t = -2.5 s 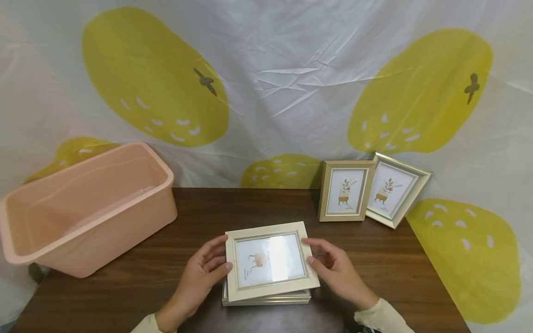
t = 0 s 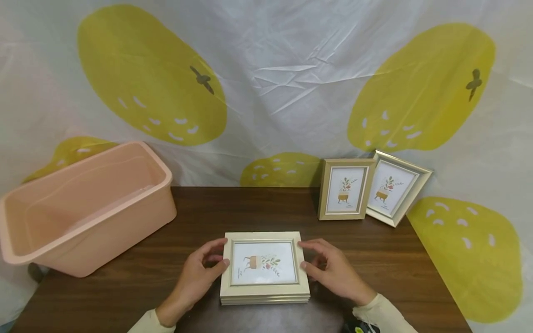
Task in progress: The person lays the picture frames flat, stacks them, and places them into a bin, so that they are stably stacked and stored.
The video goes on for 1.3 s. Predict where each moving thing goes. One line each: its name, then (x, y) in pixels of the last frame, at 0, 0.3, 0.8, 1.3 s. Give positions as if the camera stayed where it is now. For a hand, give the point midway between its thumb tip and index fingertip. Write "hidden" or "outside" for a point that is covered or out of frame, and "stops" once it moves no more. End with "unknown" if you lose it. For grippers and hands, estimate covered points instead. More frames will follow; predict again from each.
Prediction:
right hand: (300, 250) (306, 240) (318, 219) (340, 189)

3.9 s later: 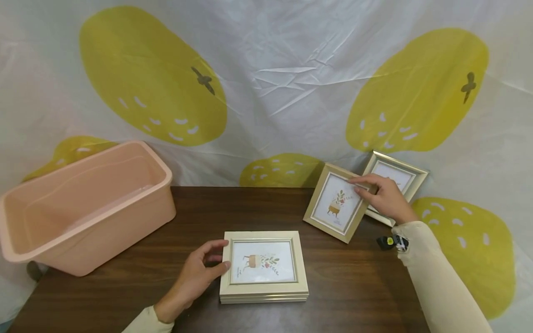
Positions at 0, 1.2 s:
right hand: (349, 184) (365, 189)

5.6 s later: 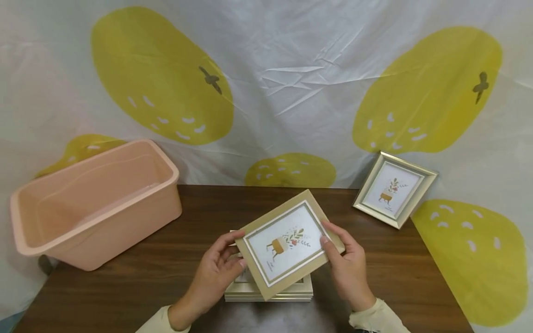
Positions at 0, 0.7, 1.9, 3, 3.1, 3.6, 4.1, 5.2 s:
tan wooden picture frame: (287, 244) (278, 247) (271, 256) (266, 258) stops
left hand: (251, 243) (246, 246) (239, 240) stops
right hand: (322, 225) (314, 237) (313, 246) (306, 249) (306, 249) (306, 249) (312, 240) (355, 188)

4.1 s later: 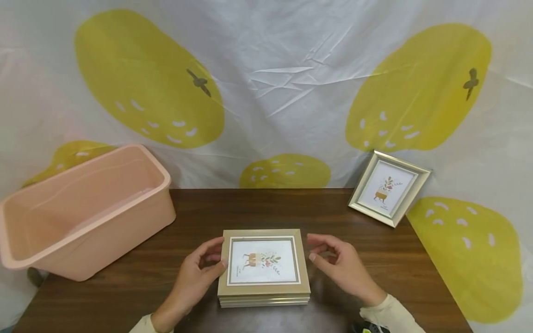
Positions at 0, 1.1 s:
right hand: (309, 241) (350, 187)

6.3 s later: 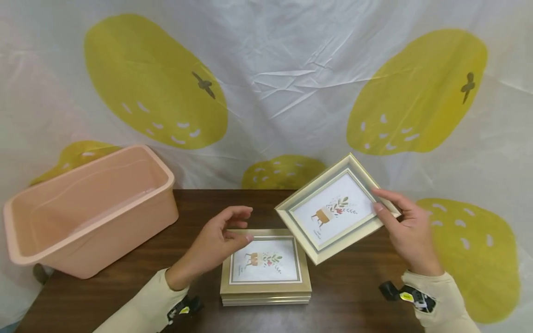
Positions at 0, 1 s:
shiny pale-gold picture frame: (333, 210) (304, 237)
left hand: (256, 220) (267, 224)
right hand: (369, 196) (345, 215)

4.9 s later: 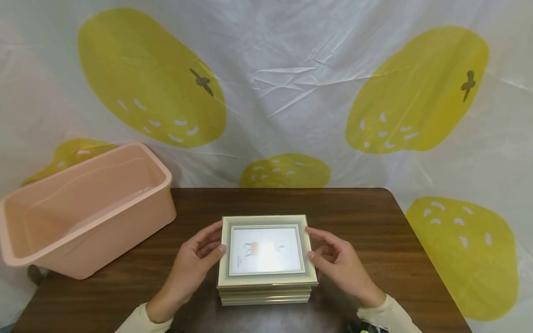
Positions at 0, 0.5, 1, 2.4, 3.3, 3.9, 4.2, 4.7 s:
left hand: (231, 231) (231, 232) (232, 234) (230, 235) (164, 218) (81, 229) (48, 240) (50, 249)

